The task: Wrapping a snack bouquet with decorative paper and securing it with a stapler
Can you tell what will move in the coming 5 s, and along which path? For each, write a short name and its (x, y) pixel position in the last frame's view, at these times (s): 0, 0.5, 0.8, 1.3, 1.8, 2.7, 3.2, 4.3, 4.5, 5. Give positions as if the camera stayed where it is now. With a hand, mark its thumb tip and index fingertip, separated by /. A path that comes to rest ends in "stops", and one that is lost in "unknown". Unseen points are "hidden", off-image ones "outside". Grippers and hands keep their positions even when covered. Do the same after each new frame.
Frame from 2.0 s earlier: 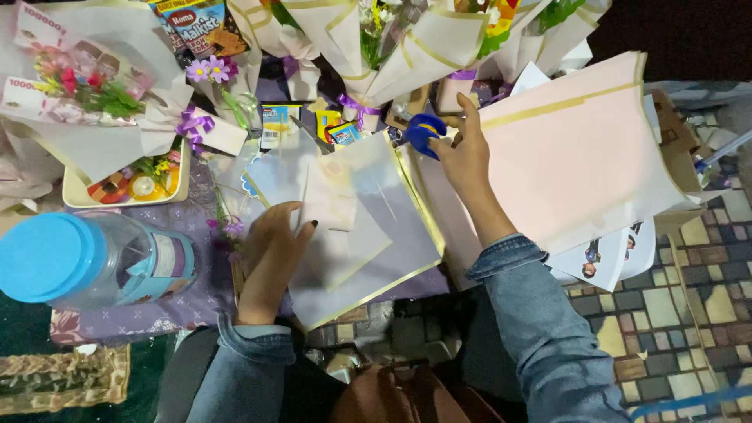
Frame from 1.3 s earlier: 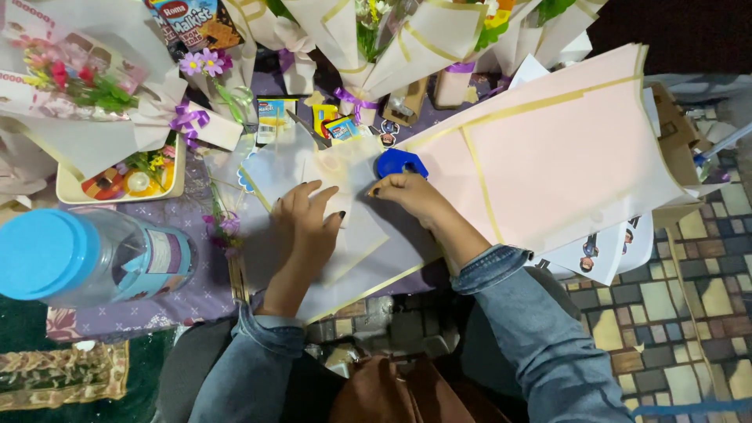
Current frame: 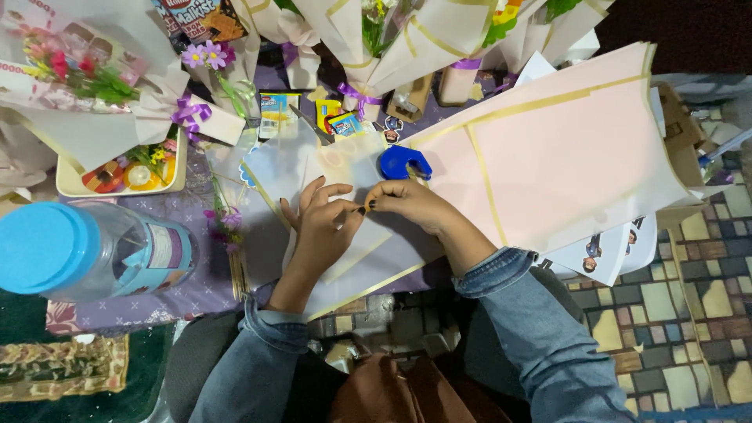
left hand: (356, 211)/(358, 214) (347, 205)/(349, 209) (343, 201)/(341, 206) (347, 205)/(345, 206) (330, 198)/(332, 197) (334, 219)/(342, 193) stops
right hand: (371, 203)/(365, 204) (370, 208)/(366, 202) (389, 192)/(377, 176) (367, 204)/(367, 201) (379, 200)/(382, 202) (370, 207)/(373, 208) (363, 206)/(362, 204) (358, 203)/(365, 206) stops

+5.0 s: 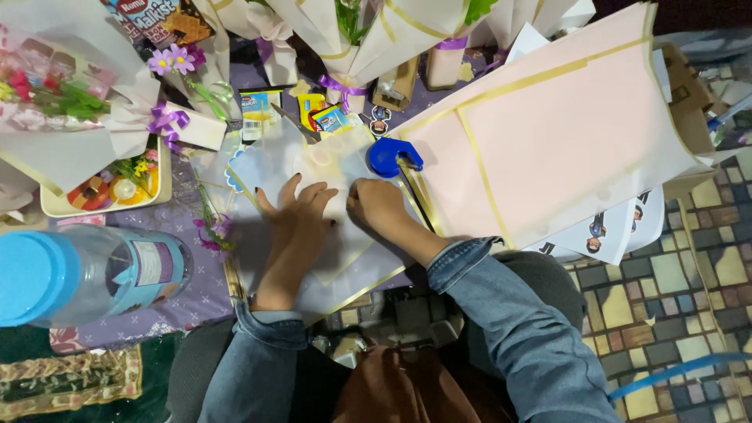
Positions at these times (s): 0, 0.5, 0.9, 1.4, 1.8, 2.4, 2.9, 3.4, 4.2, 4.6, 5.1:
blue tape dispenser: (392, 156) (392, 156) (392, 156) (383, 158) (390, 121) (373, 119) stops
translucent gold-edged wrapping paper with foam block: (350, 228) (351, 227) (351, 228) (341, 225) (336, 220) (329, 221) (300, 204) (249, 151) (295, 156) (335, 161) (349, 208)
left hand: (323, 216)/(330, 193) (324, 218)/(329, 194) (329, 218)/(329, 194) (306, 216)/(278, 203) (302, 216)/(278, 207) (310, 207)/(293, 208) (282, 211)/(269, 207) (255, 190)/(249, 160) (285, 209)/(275, 171) (318, 217)/(307, 175) (332, 216)/(308, 191)
right hand: (348, 200)/(359, 199) (355, 203)/(369, 188) (366, 204)/(381, 197) (378, 179)/(396, 133) (387, 135)/(423, 98) (339, 209)/(345, 220) (349, 181)/(352, 197) (340, 230)/(352, 254) (369, 139)/(346, 167) (439, 143)/(406, 151) (424, 180)/(432, 159)

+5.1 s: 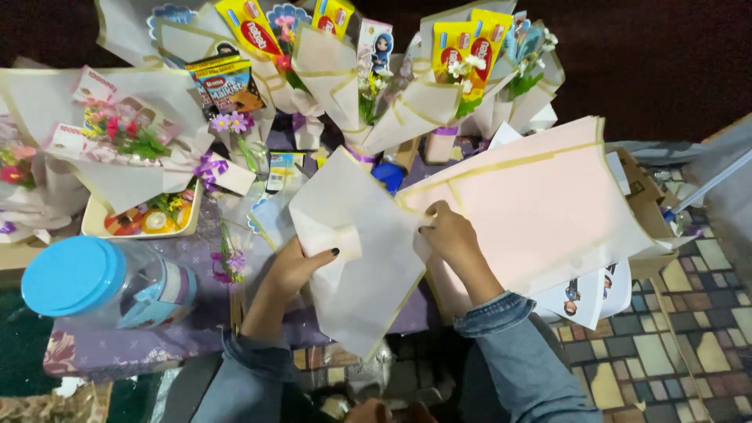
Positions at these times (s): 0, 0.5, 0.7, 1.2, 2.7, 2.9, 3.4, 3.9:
translucent gold-edged wrapping paper with foam block: (356, 249) (343, 264) (341, 264) (342, 264) (354, 259) (359, 258) (372, 263) (365, 244)
left hand: (343, 252)/(323, 232) (325, 257)/(300, 260) (325, 257)/(302, 259) (325, 257)/(301, 256) (344, 254)/(336, 251) (351, 250)/(342, 244) (353, 278)/(347, 258) (342, 259)/(333, 239)
right hand: (422, 232)/(430, 216) (383, 272)/(356, 254) (372, 270)/(346, 261) (371, 271)/(350, 259) (351, 258)/(352, 257) (359, 254)/(360, 254) (412, 209)/(430, 183) (409, 211)/(418, 225)

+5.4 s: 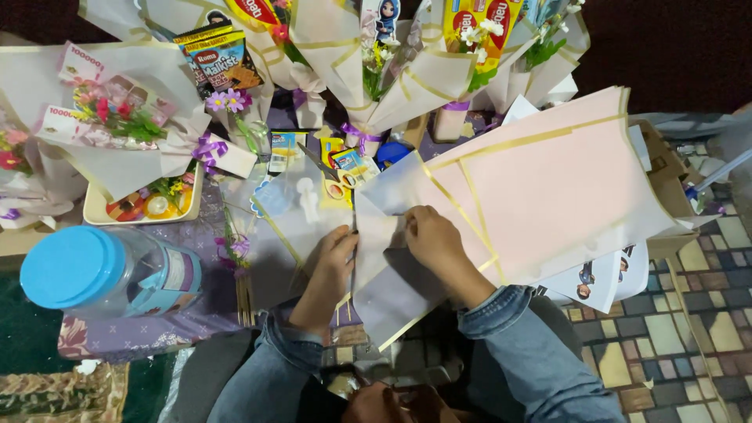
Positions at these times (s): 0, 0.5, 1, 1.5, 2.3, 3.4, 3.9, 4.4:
translucent gold-edged wrapping paper with foam block: (408, 241) (404, 238) (387, 230) (359, 211) (366, 194) (377, 206) (366, 219) (368, 212)
left hand: (358, 231)/(344, 222) (381, 233)/(367, 224) (374, 238)/(359, 233) (343, 214)/(331, 212) (379, 230)/(379, 210) (300, 200)/(316, 202) (312, 218)/(310, 223) (298, 207)/(303, 214)
right hand: (411, 228)/(409, 219) (402, 230)/(403, 223) (390, 227)/(393, 204) (346, 298)/(356, 301) (376, 243)/(379, 228) (396, 232)/(408, 248) (414, 240)/(412, 230) (416, 236)/(416, 228)

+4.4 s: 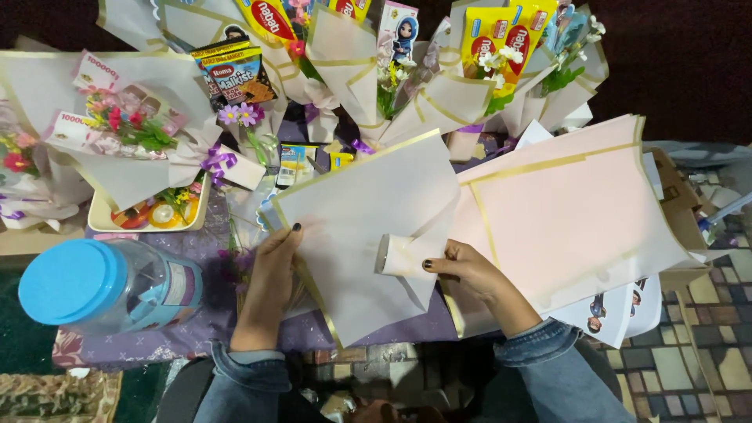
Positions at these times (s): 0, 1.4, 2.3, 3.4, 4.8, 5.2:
translucent gold-edged wrapping paper with foam block: (374, 235) (398, 184) (364, 202) (356, 205) (354, 216) (359, 225)
left hand: (303, 226)/(307, 233) (398, 263)/(402, 248) (369, 256)/(354, 234) (372, 269)/(364, 254) (370, 247)/(377, 244) (381, 246)/(387, 252)
right hand: (422, 263)/(422, 253) (411, 251)/(407, 252) (396, 245)/(396, 238) (381, 251)/(387, 245) (393, 258)/(393, 253) (424, 239)/(409, 241)

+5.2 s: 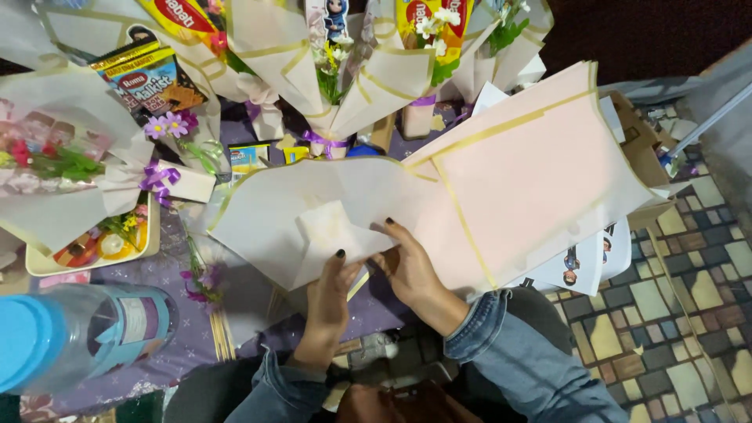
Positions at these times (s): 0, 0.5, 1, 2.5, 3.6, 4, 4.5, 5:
translucent gold-edged wrapping paper with foam block: (320, 217) (344, 218) (327, 194) (314, 172) (323, 177) (320, 177) (317, 173) (328, 176)
left hand: (342, 237)/(354, 241) (357, 267)/(360, 251) (352, 255)/(338, 236) (340, 252)/(320, 236) (348, 253)/(327, 229) (339, 251)/(325, 218) (360, 266)/(363, 250) (358, 243)/(341, 223)
right hand: (391, 220)/(377, 224) (408, 208)/(414, 208) (396, 221)/(404, 217) (411, 206)/(415, 216) (407, 207)/(398, 195) (361, 256)/(363, 215) (369, 240)/(371, 213) (379, 217)/(382, 217)

